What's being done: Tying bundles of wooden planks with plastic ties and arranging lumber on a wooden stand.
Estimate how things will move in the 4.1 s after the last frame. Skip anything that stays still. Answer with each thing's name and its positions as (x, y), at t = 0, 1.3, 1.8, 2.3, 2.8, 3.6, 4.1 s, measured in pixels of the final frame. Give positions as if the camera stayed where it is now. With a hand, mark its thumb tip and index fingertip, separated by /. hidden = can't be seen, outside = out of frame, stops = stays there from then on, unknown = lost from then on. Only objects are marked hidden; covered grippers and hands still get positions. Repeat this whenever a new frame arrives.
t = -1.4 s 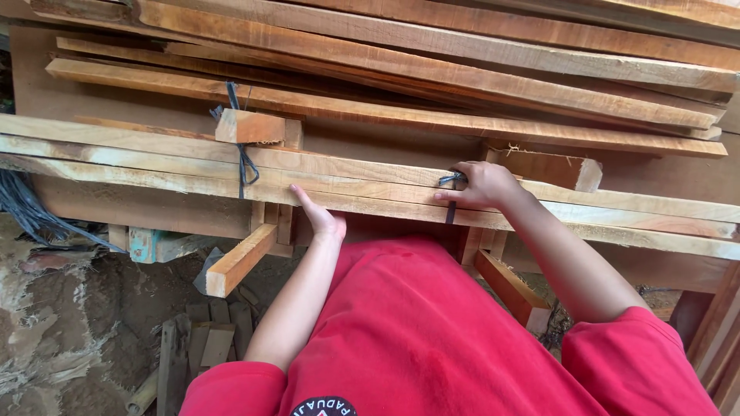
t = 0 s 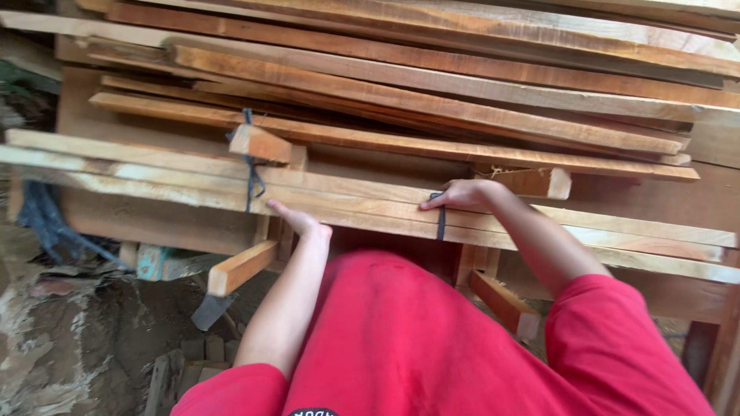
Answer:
tied bundle of pale wooden planks: (347, 202) outside (685, 404) outside outside (737, 158) (731, 157)
left hand: (265, 201)/(284, 209) (415, 353)/(432, 285) (677, 329)/(622, 280) outside/(690, 220) (735, 141)/(659, 145) (675, 67)/(618, 82) (659, 97)/(628, 71)
right hand: (422, 210)/(439, 206) outside outside (664, 381)/(640, 372) (643, 304)/(614, 304) (626, 229)/(602, 237) (600, 222)/(604, 218)

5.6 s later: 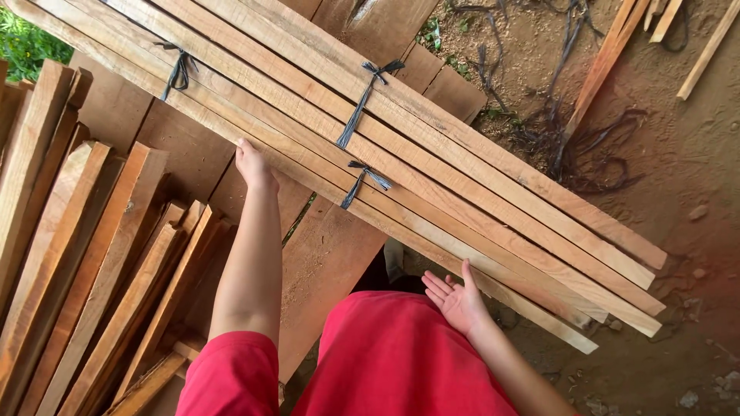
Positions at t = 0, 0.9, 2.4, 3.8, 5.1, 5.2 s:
tied bundle of pale wooden planks: (269, 133) (237, 63) stops
thin light orange wooden slat: (150, 341) (150, 341) (150, 341) (150, 341) (145, 399) outside
left hand: (241, 140)/(243, 138) (262, 148)/(247, 141) outside outside outside outside
right hand: (470, 259)/(445, 273) (470, 250)/(437, 257) outside/(175, 411) (142, 340)/(144, 329) outside/(121, 415) outside

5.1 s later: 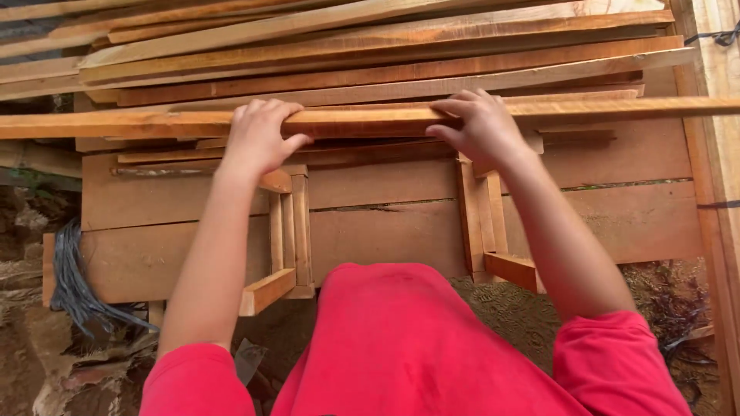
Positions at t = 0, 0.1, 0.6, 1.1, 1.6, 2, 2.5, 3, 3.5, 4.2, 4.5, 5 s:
thin light orange wooden slat: (376, 119) (376, 146) (378, 177) (375, 195) (380, 244) (380, 250) (379, 252) (381, 255) (379, 252) stops
left hand: (303, 139)/(298, 110) (304, 163)/(302, 145) (325, 196)/(324, 177) (342, 212)/(330, 187) (347, 255)/(337, 239) (345, 263)/(337, 246) (344, 265)/(338, 247) (350, 263)/(342, 250) (348, 262)/(343, 248) (350, 256)/(344, 250) (358, 238)/(340, 246) (335, 123)/(330, 98)
right hand: (433, 132)/(434, 109) (441, 159)/(440, 140) (420, 183)/(421, 166) (402, 207)/(404, 181) (405, 255)/(410, 233) (409, 258)/(411, 240) (408, 260)/(411, 243) (401, 261)/(413, 248) (402, 259)/(408, 244) (404, 254)/(410, 242) (398, 220)/(404, 216) (411, 121)/(414, 96)

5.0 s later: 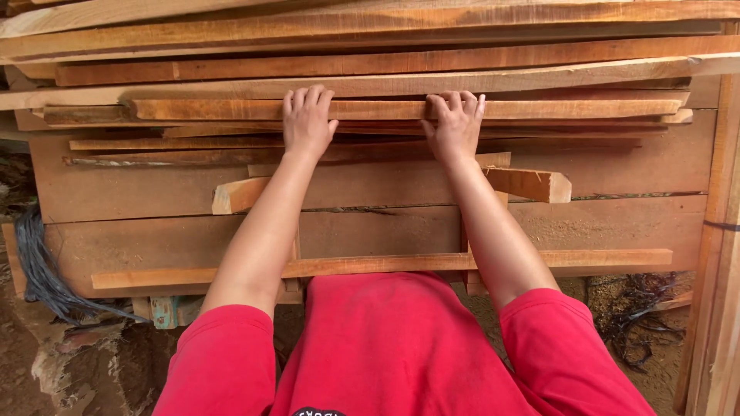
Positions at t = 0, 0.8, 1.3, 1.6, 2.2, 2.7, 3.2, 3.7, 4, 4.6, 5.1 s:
reddish-orange wooden slat: (395, 62) (395, 62) (395, 62) (386, 75) (384, 137) (382, 212) (387, 194) (389, 225) (387, 249) (383, 248) (377, 251)
thick tan slat with rough end: (401, 110) outside outside outside hidden hidden hidden hidden hidden hidden hidden
left hand: (334, 123)/(330, 94) (325, 43)/(307, 10) (331, 87)/(306, 48) (330, 102)/(309, 65) (305, 151)/(293, 129) (330, 230)/(330, 205) (342, 203)/(346, 185) (356, 255)/(345, 213) (356, 273)/(347, 236) (353, 264)/(347, 236) (353, 264)/(343, 237)
right hand: (424, 126)/(430, 98) (429, 26)/(436, 17) (410, 80)/(435, 41) (409, 100)/(440, 56) (444, 134)/(450, 117) (423, 225)/(430, 195) (408, 206)/(409, 185) (394, 236)/(408, 216) (393, 262)/(406, 240) (380, 262)/(395, 241) (383, 262)/(389, 250)

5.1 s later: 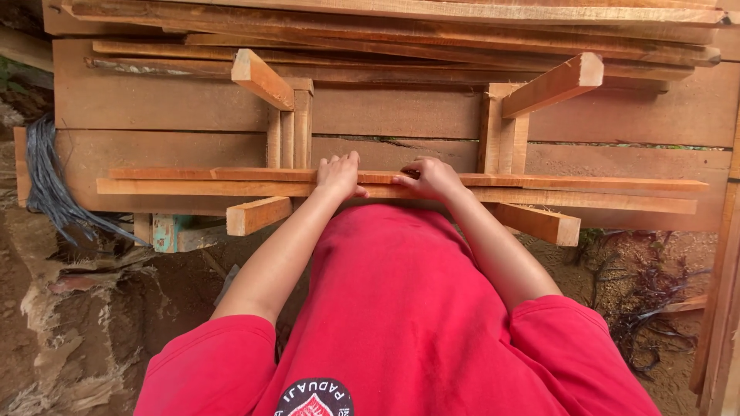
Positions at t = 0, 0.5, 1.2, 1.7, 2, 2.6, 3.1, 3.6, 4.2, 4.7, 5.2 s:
left hand: (364, 195)/(356, 166) (365, 196)/(358, 169) (365, 198)/(358, 173) (364, 198)/(358, 168) (364, 198)/(358, 171) (368, 198)/(358, 173) (368, 199)/(357, 173) (368, 199)/(358, 174) (368, 197)/(357, 174) (366, 197)/(358, 177) (365, 46)/(350, 8)
right hand: (398, 181)/(404, 174) (400, 183)/(406, 173) (392, 195)/(408, 176) (394, 185)/(400, 166) (395, 183)/(402, 172) (388, 193)/(409, 177) (390, 184)/(409, 177) (387, 187)/(407, 176) (391, 175)/(408, 174) (390, 169)/(408, 170) (423, 39)/(445, 14)

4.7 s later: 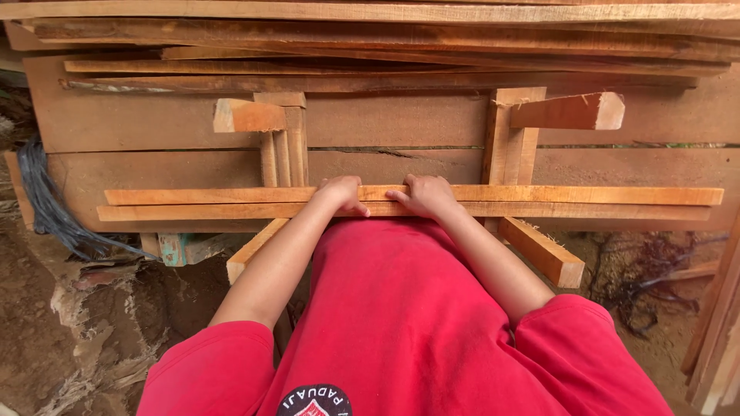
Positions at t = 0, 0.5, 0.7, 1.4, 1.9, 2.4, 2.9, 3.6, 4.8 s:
brown wooden slat with dark edge: (387, 38) (387, 38) (389, 42) (403, 53) (413, 152) (407, 141) (408, 159) (386, 137) (393, 182)
left hand: (368, 217)/(359, 192) (359, 63)/(341, 21) (340, 70)/(339, 31) (339, 75)/(336, 40) (402, 181)/(373, 123) (380, 180)/(381, 158) (374, 198)/(376, 165) (367, 157)/(369, 131) (375, 215)/(360, 182)
right hand: (391, 193)/(409, 189) (423, 57)/(447, 27) (428, 61)/(447, 34) (476, 79)/(485, 38) (431, 147)/(453, 118) (427, 159)/(469, 113) (437, 200)/(448, 169) (406, 157)/(408, 130) (402, 192)/(404, 177)

